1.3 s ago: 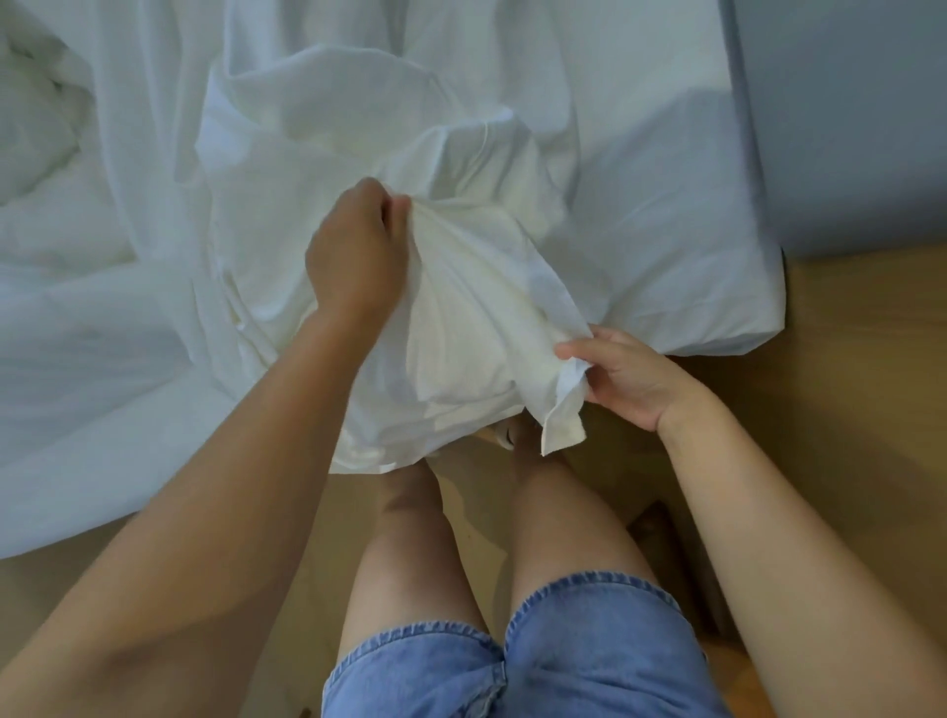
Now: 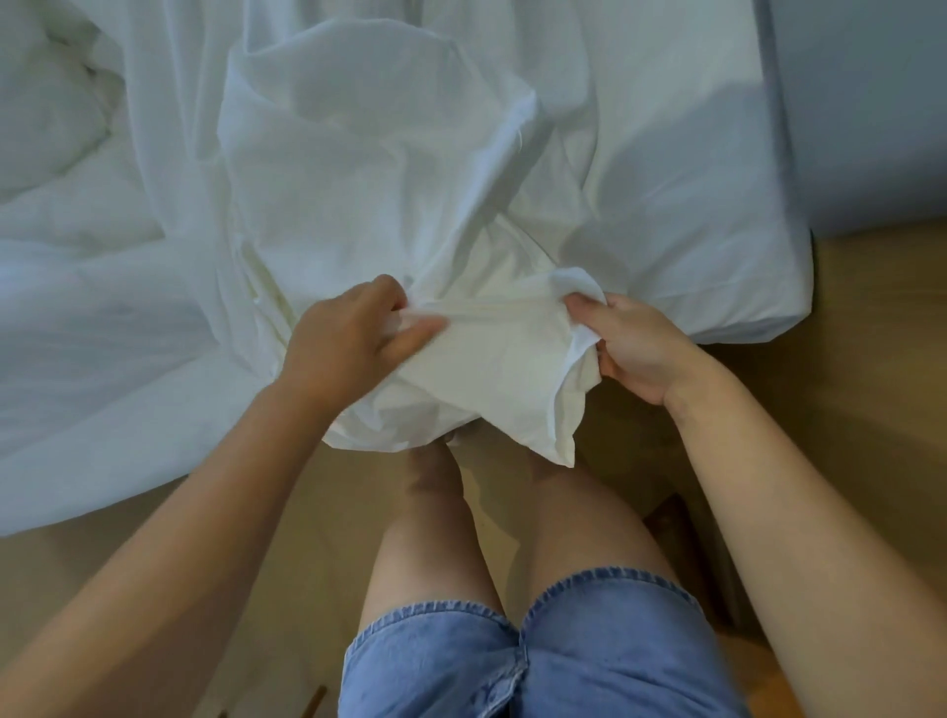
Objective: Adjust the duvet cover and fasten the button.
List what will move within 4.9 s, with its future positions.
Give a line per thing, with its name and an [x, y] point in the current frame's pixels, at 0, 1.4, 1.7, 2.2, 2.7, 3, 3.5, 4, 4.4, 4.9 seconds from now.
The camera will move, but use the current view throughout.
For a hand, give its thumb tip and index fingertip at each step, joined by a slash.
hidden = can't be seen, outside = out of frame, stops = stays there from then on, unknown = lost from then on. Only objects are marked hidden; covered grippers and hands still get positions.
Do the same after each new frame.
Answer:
white duvet cover: [400, 222] [397, 191] [402, 190] [397, 203] [390, 208] [381, 202] [352, 194] [353, 181] [502, 99] [493, 129]
white quilted duvet: [89, 289] [89, 289] [89, 289] [89, 289] [89, 289] [89, 289] [89, 289] [89, 289] [188, 221] [247, 236]
left hand: [442, 317]/[393, 315] [417, 225]/[398, 235] [395, 235]/[380, 241] [378, 217]/[365, 242] [368, 242]/[322, 273] [351, 246]/[351, 284] [335, 256]/[276, 246] [382, 263]/[383, 301] [695, 146]/[685, 171] [697, 217]/[655, 238]
right hand: [561, 296]/[538, 310] [497, 286]/[512, 303] [470, 308]/[481, 317] [471, 277]/[480, 305] [462, 252]/[501, 264] [435, 241]/[468, 265] [430, 231]/[455, 266] [405, 226]/[414, 223] [852, 70]/[829, 69] [718, 193]/[732, 202]

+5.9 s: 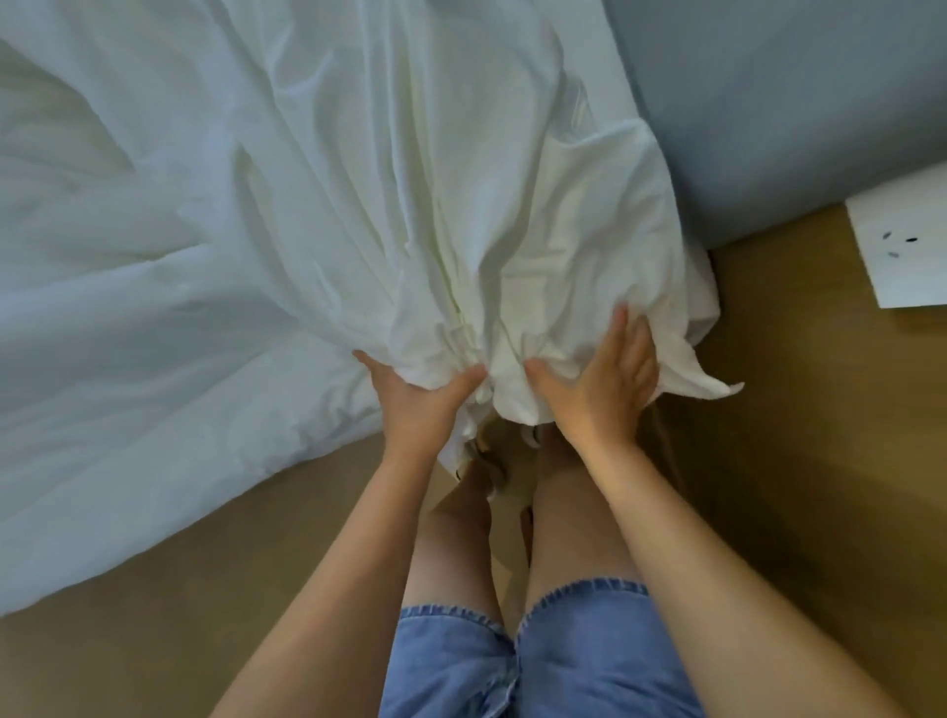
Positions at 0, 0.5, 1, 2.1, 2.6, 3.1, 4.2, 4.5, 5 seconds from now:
white duvet cover: [414, 200] [422, 206] [424, 198] [413, 152] [381, 198] [396, 211] [321, 248] [301, 231] [266, 249]
left hand: [487, 366]/[392, 328] [461, 335]/[444, 314] [457, 321]/[465, 281] [477, 273]/[456, 219] [337, 328]/[312, 291] [337, 319]/[308, 302] [215, 355]/[201, 388] [225, 366]/[214, 374] [211, 386]/[205, 362]
right hand: [526, 360]/[623, 300] [462, 351]/[513, 285] [455, 337]/[501, 261] [553, 201]/[548, 206] [579, 246]/[584, 231] [529, 316]/[582, 265] [452, 309]/[434, 285] [301, 412]/[281, 362] [292, 337]/[278, 321]

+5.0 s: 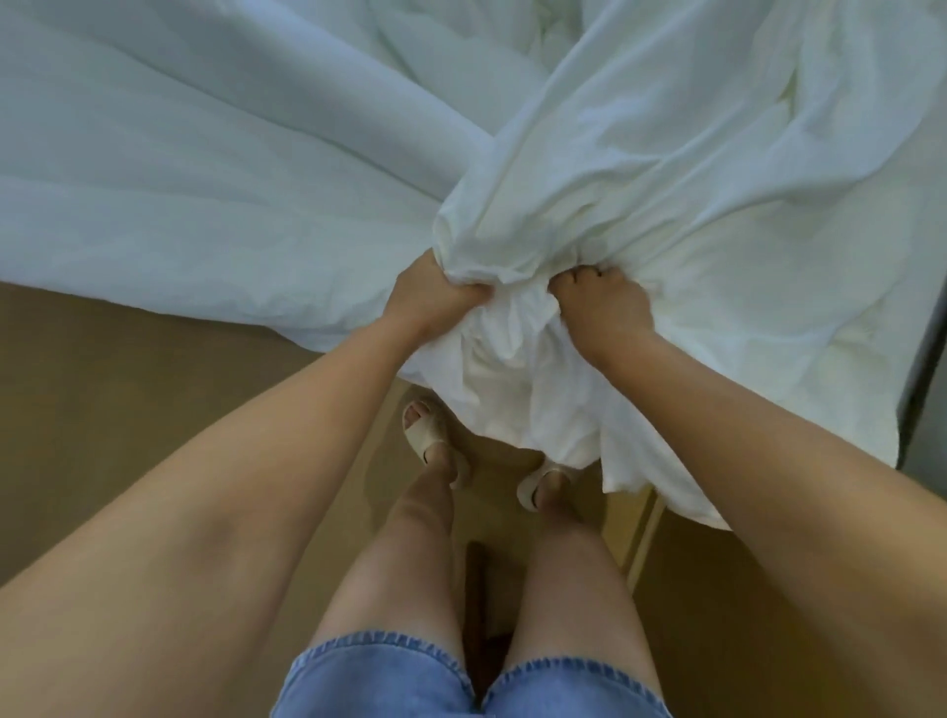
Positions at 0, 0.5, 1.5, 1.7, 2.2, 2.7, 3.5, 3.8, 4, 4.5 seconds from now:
white duvet cover: [651, 222] [561, 175] outside outside outside outside outside outside outside [452, 121]
left hand: [497, 284]/[472, 250] [319, 237]/[307, 190] outside outside outside outside outside outside [207, 1]/[271, 73] [224, 284]/[239, 276]
right hand: [575, 298]/[564, 272] [616, 313]/[619, 295] outside outside outside outside outside [176, 5]/outside [208, 77]/[256, 33] [320, 236]/[358, 191]

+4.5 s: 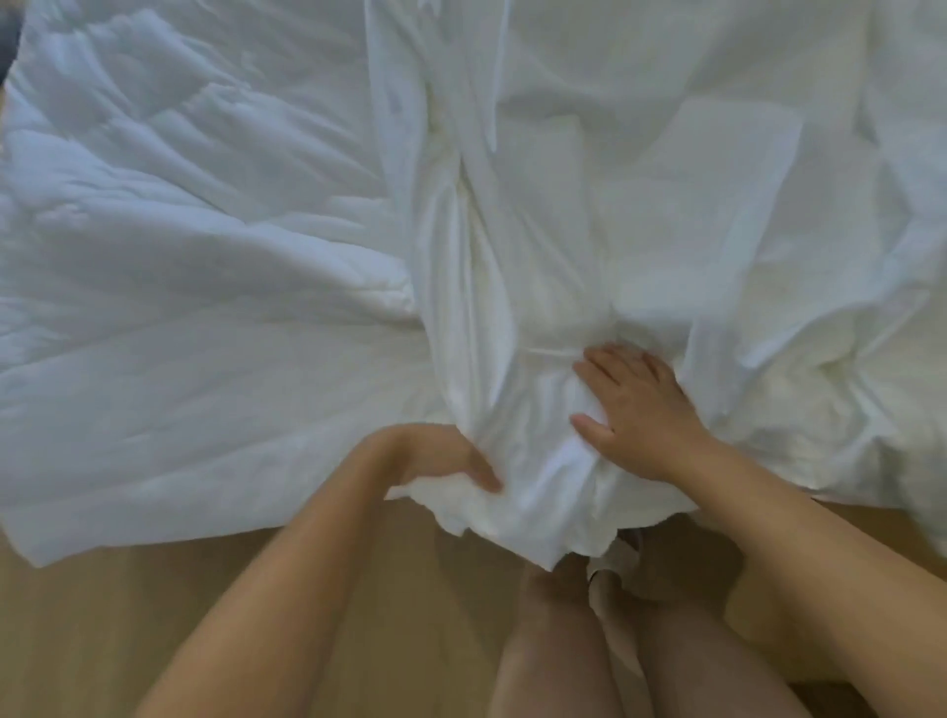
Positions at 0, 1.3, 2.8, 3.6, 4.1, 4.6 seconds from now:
white duvet cover: [651, 259] [643, 299] [626, 300] [475, 311] [450, 296] [421, 297]
left hand: [508, 486]/[495, 467] [591, 441]/[574, 405] [467, 410]/[440, 399] [336, 400]/[343, 421] [298, 408]/[308, 414] [302, 419]/[306, 413]
right hand: [567, 406]/[572, 351] [639, 425]/[641, 393] [631, 441]/[614, 374] [524, 385]/[516, 389] [459, 435]/[450, 405] [390, 430]/[364, 384]

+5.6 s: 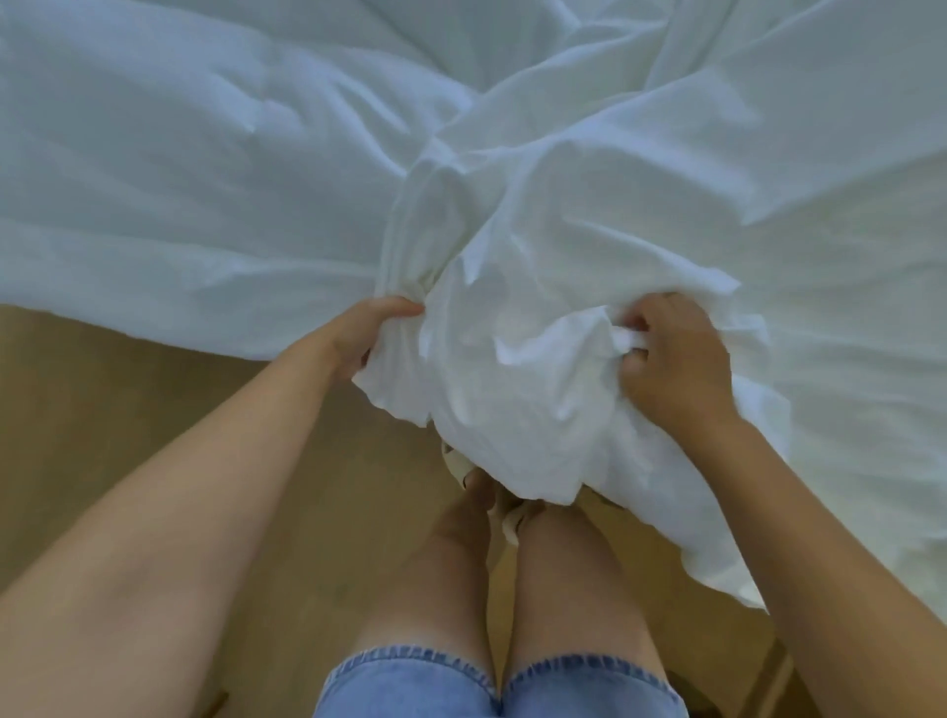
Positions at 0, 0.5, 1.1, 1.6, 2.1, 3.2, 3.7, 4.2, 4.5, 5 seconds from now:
white duvet cover: [651, 266] [639, 263] [628, 249] [635, 254] [631, 217] [783, 147] [737, 121] [633, 183] [580, 176] outside
left hand: [427, 312]/[427, 313] [395, 289]/[389, 295] [337, 181]/[325, 251] [356, 95]/[410, 145] [237, 127]/[238, 108] outside outside [442, 42]/[422, 43] [276, 61]/[241, 59] outside
right hand: [640, 350]/[630, 334] [505, 306]/[499, 261] [744, 186]/[748, 206] [552, 199]/[557, 103] [505, 227]/[501, 206] outside outside [472, 68]/[488, 28] [361, 143]/[368, 92] outside

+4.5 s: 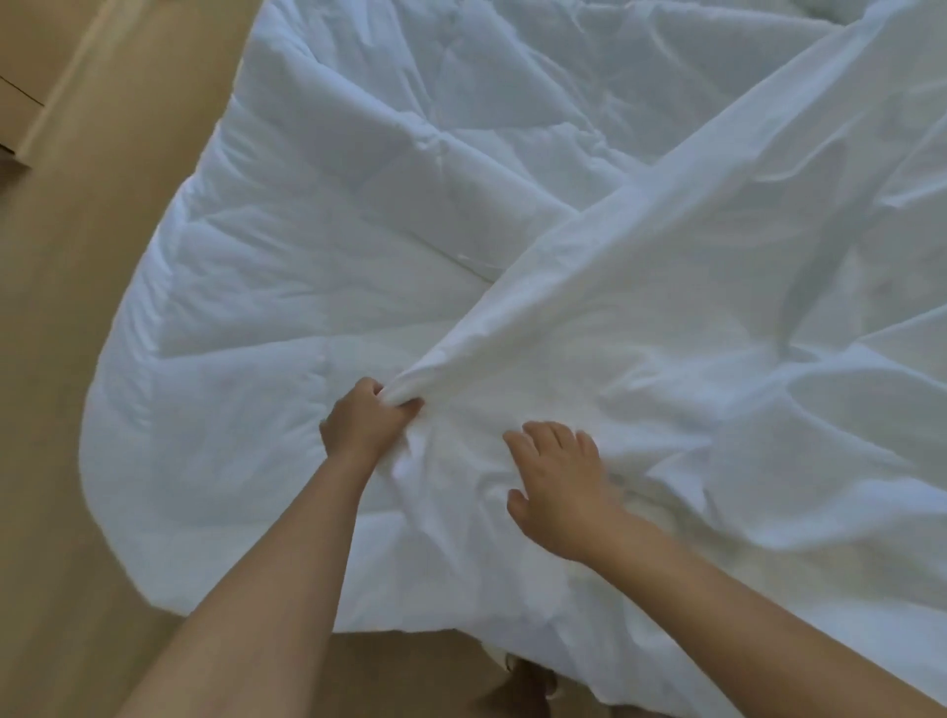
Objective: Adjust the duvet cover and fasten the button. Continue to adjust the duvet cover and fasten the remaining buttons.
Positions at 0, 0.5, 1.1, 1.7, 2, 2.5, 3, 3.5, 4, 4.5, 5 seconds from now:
white duvet cover: [695, 385] [944, 30] [944, 30] [944, 30] [944, 30] [944, 30] [944, 30] [944, 30] [944, 30] [944, 30] outside
left hand: [416, 396]/[388, 403] [53, 651]/[58, 649] outside outside outside outside outside outside outside outside outside
right hand: [508, 478]/[503, 421] [133, 584]/[158, 540] outside outside outside outside outside outside outside outside outside/[945, 46]

